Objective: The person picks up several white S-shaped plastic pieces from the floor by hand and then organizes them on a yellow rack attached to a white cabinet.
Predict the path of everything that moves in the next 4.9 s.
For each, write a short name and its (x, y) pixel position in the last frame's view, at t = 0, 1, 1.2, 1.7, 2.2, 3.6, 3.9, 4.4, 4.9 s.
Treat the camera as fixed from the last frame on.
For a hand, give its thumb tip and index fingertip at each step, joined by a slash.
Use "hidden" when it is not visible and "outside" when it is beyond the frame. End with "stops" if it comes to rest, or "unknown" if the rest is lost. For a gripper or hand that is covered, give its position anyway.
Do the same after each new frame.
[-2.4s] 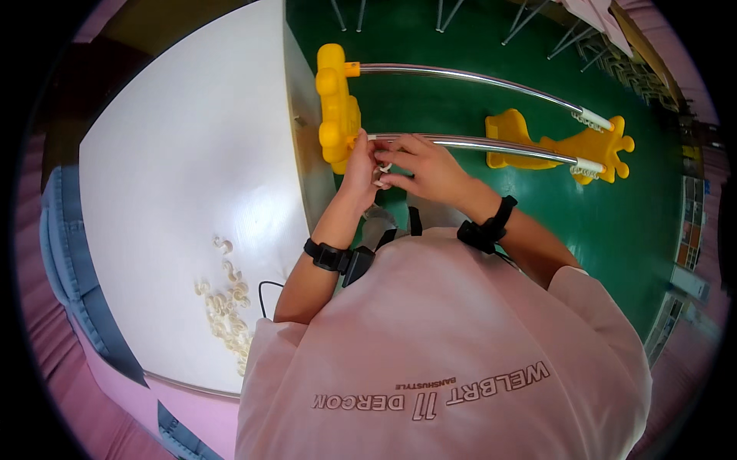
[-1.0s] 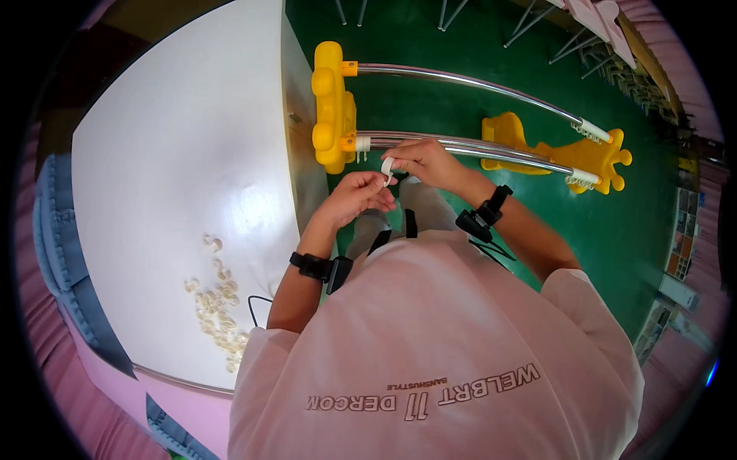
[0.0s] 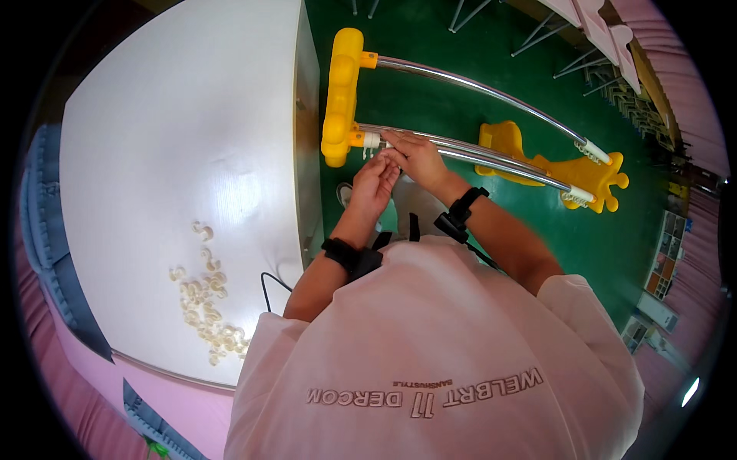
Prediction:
white S-shaped hook: (203, 230) (203, 230) (203, 230) (273, 247) (383, 269) (398, 141) (395, 143) stops
left hand: (381, 156)/(386, 154) (352, 170)/(365, 167) (259, 234)/(261, 226) (206, 221)/(201, 220) (381, 244)/(374, 253) (393, 154)/(407, 162) (392, 154)/(403, 163) (377, 158)/(387, 161) (210, 250)/(205, 254)
right hand: (384, 155)/(384, 135) (384, 144)/(387, 130) (383, 140)/(386, 124) (415, 182)/(412, 167) (390, 262)/(375, 243) (396, 148)/(400, 133) (394, 150)/(394, 133) (389, 149)/(389, 127) (343, 161)/(340, 150)

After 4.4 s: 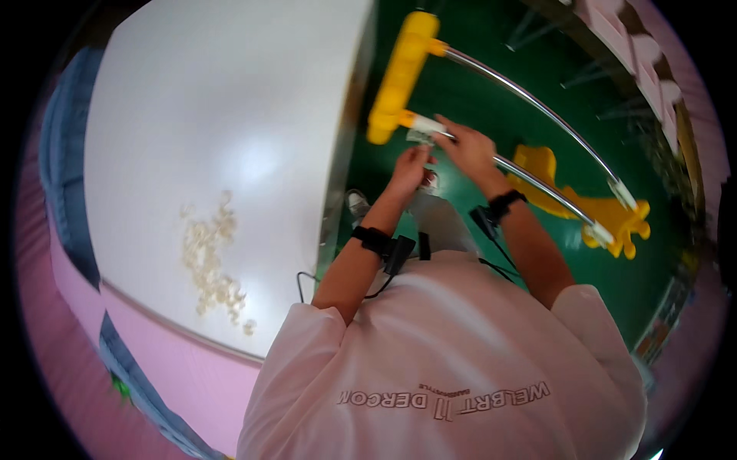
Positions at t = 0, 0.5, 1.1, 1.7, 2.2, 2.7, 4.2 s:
white S-shaped hook: (226, 201) (223, 192) (412, 185) (473, 181) (457, 186) (454, 141) hidden
left hand: (422, 144)/(430, 150) (228, 193)/(222, 195) (410, 194)/(408, 172) (461, 167)/(457, 179) (447, 156)/(456, 178) (443, 148)/(447, 156) (327, 174)/(339, 182)
right hand: (436, 138)/(440, 117) (391, 135)/(391, 123) (417, 173)/(404, 167) (477, 191)/(478, 168) (459, 192)/(455, 174) (453, 147)/(454, 131) (447, 144)/(447, 134)

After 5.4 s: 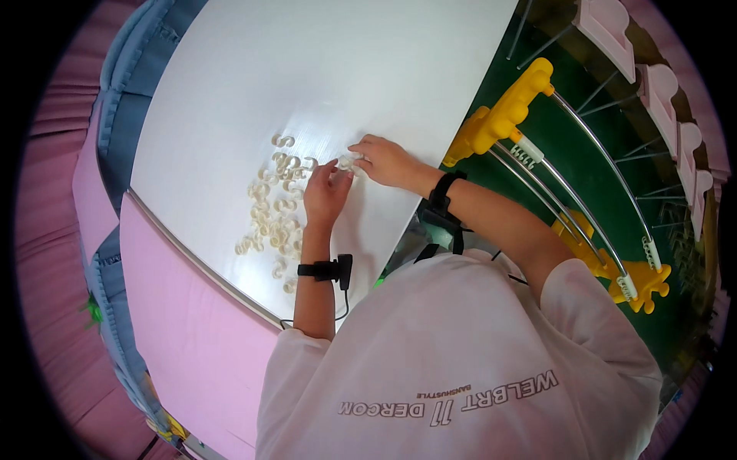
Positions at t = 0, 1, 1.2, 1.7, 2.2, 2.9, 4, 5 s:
white S-shaped hook: (348, 163) (366, 160) (418, 162) (539, 184) (535, 168) (532, 167) hidden (546, 163)
white S-shaped hook: (309, 164) (309, 164) (309, 164) (309, 164) (309, 164) (309, 164) (318, 138) (562, 200)
left hand: (350, 175)/(337, 164) (318, 165)/(310, 165) (332, 153)/(324, 148) (523, 183)/(524, 192) (526, 173)/(527, 178) (522, 172)/(524, 175) (328, 142)/(320, 138) (557, 177)/(559, 187)
right hand: (358, 163)/(352, 151) (371, 163)/(372, 152) (426, 165)/(423, 143) (540, 190)/(547, 175) (540, 168)/(539, 159) (533, 172)/(537, 159) (513, 162)/(513, 140) (561, 203)/(556, 189)

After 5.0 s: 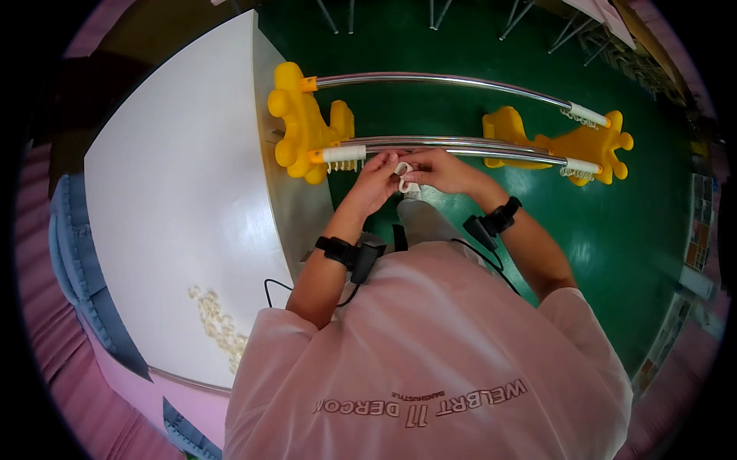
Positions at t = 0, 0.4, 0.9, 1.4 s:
white S-shaped hook: (403, 176) (392, 151) (382, 151) (382, 151)
left hand: (390, 151)/(405, 155) (393, 160)/(401, 166) stops
right hand: (407, 179)/(394, 167) (397, 156)/(390, 138) (383, 149)/(381, 132) (383, 152)/(383, 137)

